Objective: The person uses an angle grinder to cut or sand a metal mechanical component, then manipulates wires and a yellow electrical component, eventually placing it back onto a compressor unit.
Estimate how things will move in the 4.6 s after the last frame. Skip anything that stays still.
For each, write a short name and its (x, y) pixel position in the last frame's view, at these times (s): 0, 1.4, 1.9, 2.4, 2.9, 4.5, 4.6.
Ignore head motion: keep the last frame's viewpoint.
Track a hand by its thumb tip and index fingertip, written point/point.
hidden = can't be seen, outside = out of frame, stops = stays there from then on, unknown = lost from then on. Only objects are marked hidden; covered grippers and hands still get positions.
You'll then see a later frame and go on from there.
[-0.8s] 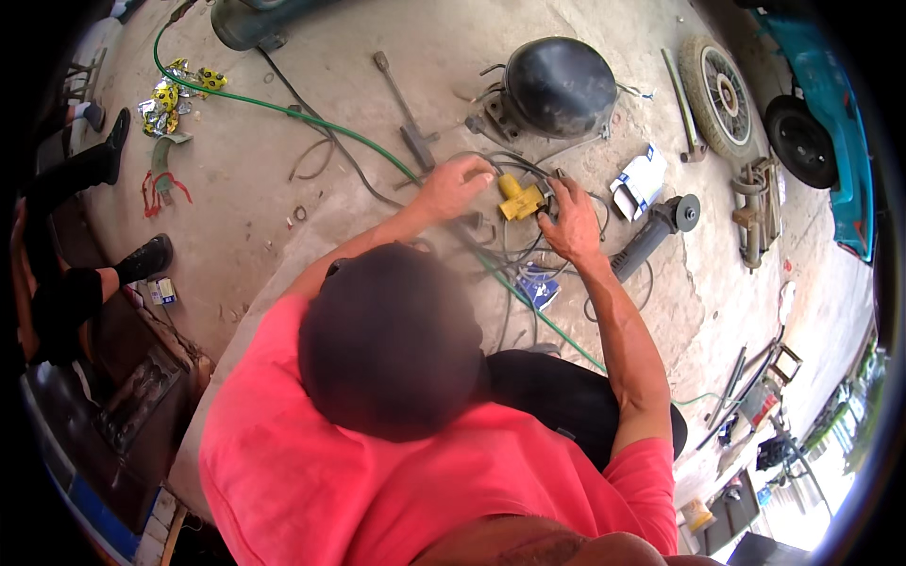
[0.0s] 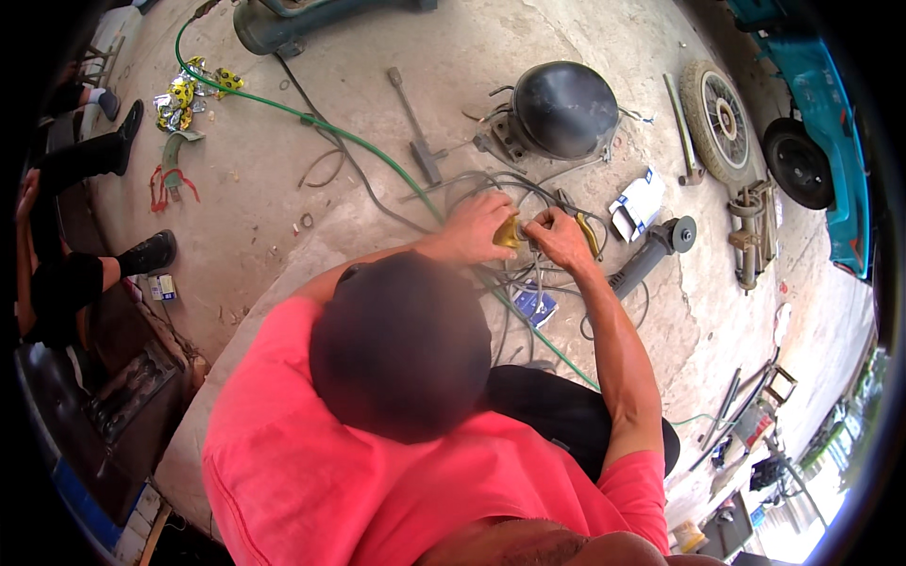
yellow multi-outlet electrical socket: (507, 232) hidden (488, 253) (500, 247) stops
dark power plug with cord: (528, 231) (516, 246) (554, 223) (581, 224) (607, 277) (566, 263) (566, 264)
left hand: (510, 254)/(515, 211) (502, 262)/(502, 243) (488, 272)/(492, 242) (520, 205)/(536, 159) (638, 132)/(655, 79) (580, 124)/(596, 85) (580, 124)/(597, 85)
right hand: (528, 228)/(540, 228) (502, 249)/(530, 256) (541, 229)/(556, 240) (575, 239)/(585, 236) (603, 286)/(606, 285) (566, 275)/(559, 274) (566, 275)/(559, 274)

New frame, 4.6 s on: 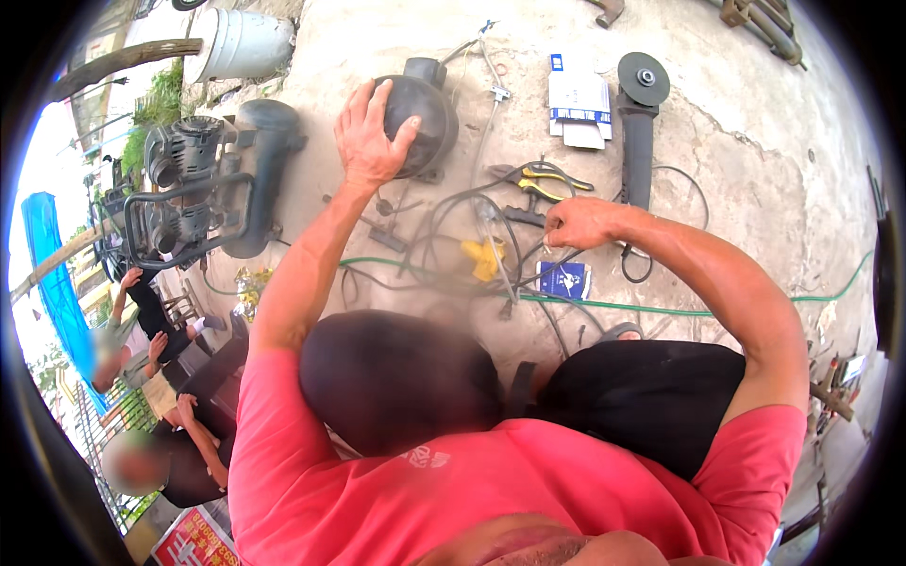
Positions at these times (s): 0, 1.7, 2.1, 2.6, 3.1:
left hand: (417, 121)/(388, 83) (410, 122)/(380, 91) (382, 178)/(366, 159) (388, 210)/(392, 199) (380, 197)/(388, 186)
right hand: (552, 240)/(559, 238) (557, 230)/(565, 231) (541, 210)/(553, 212) (420, 146)/(418, 77) (410, 148)/(404, 69)

